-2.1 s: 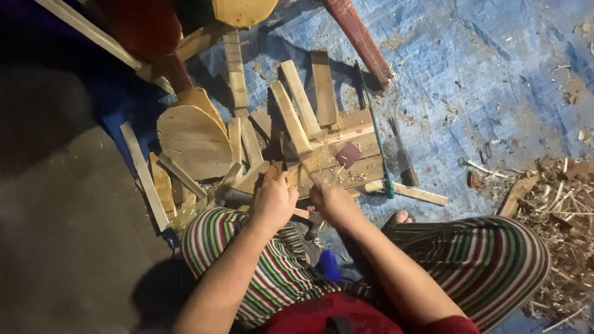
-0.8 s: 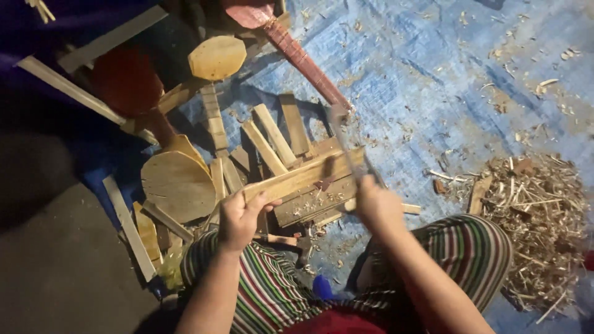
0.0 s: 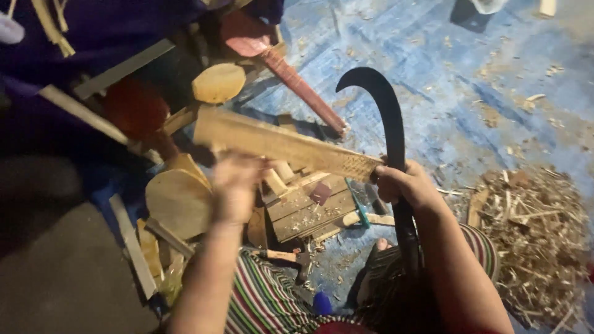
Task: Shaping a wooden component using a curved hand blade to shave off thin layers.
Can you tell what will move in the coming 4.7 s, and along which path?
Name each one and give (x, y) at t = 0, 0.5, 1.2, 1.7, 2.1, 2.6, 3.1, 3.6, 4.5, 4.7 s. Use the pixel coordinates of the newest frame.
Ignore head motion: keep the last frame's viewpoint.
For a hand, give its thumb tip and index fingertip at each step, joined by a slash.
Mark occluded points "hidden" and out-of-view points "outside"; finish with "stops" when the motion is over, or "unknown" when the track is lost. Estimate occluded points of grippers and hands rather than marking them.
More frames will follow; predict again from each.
flat wooden plank: (288, 147) (301, 147) (305, 166) (301, 173) (300, 167) (323, 172) (316, 174) (322, 172) (318, 170) (317, 169)
curved hand blade: (395, 158) (351, 171) (320, 186) (306, 195) (370, 165) (311, 192) (314, 191) (310, 196) (322, 192) (322, 191)
left hand: (254, 169)/(252, 159) (292, 169)/(291, 168) (278, 180)/(282, 178) (276, 185)/(277, 188) (279, 184)/(282, 178) (300, 185)/(301, 198) (295, 174)/(298, 197) (299, 200)/(296, 205) (294, 191)/(292, 198) (295, 189)/(293, 198)
right hand: (379, 169)/(378, 176) (344, 197)/(345, 182) (328, 204)/(334, 200) (327, 209)/(331, 204) (369, 182)/(369, 174) (324, 212)/(328, 206) (323, 211)/(329, 207) (320, 215)/(326, 210) (330, 211)/(336, 204) (328, 213)/(334, 206)

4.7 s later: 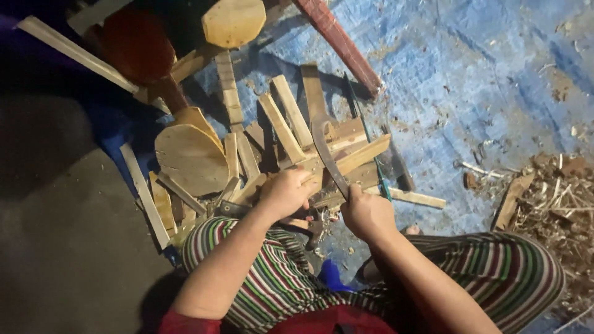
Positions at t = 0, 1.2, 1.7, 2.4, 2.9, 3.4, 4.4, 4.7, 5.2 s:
flat wooden plank: (342, 166) (317, 164) (302, 187) (307, 203) (274, 174) (281, 205) (280, 192) (274, 201) (278, 208)
curved hand blade: (342, 185) (366, 188) (364, 187) (395, 168) (377, 177) (360, 180) (344, 188) (342, 189) (351, 190)
left hand: (315, 188)/(311, 197) (321, 176)/(314, 178) (311, 187)/(307, 174) (305, 205)/(314, 183) (311, 177)/(311, 185) (317, 186)/(318, 196) (317, 190)/(317, 201) (310, 192)/(320, 206) (315, 191)/(325, 196)
right hand: (347, 209)/(354, 203) (353, 192)/(363, 212) (357, 212)/(353, 194) (386, 186)/(386, 179) (370, 203)/(366, 193) (353, 199)/(350, 193) (344, 204)/(358, 168) (342, 200)/(356, 168) (352, 198)/(358, 163)

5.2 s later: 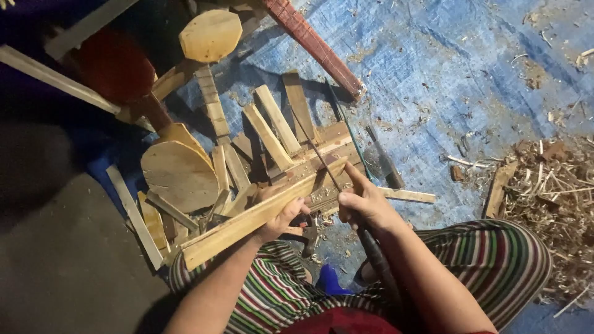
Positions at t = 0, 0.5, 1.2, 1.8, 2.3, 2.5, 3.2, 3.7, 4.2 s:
flat wooden plank: (265, 212) (252, 220) (250, 212) (263, 218) (251, 193) (252, 184) (269, 186) (268, 184) (247, 183)
curved hand blade: (338, 189) (365, 182) (362, 181) (341, 195) (347, 185) (342, 191) (309, 207) (315, 200) (344, 190)
left hand: (301, 193)/(311, 197) (293, 203)/(302, 192) (290, 192)/(299, 203) (304, 198)/(304, 208) (294, 199)/(300, 172) (285, 185)/(298, 164) (268, 158)/(276, 158) (260, 169)/(284, 167) (261, 171)/(273, 175)
right hand: (338, 197)/(343, 162) (357, 180)/(349, 161) (362, 189)/(350, 164) (338, 203)/(359, 153) (350, 198)/(345, 160) (342, 206)/(349, 161) (310, 230)/(329, 173) (321, 218)/(353, 163) (340, 217)/(350, 164)

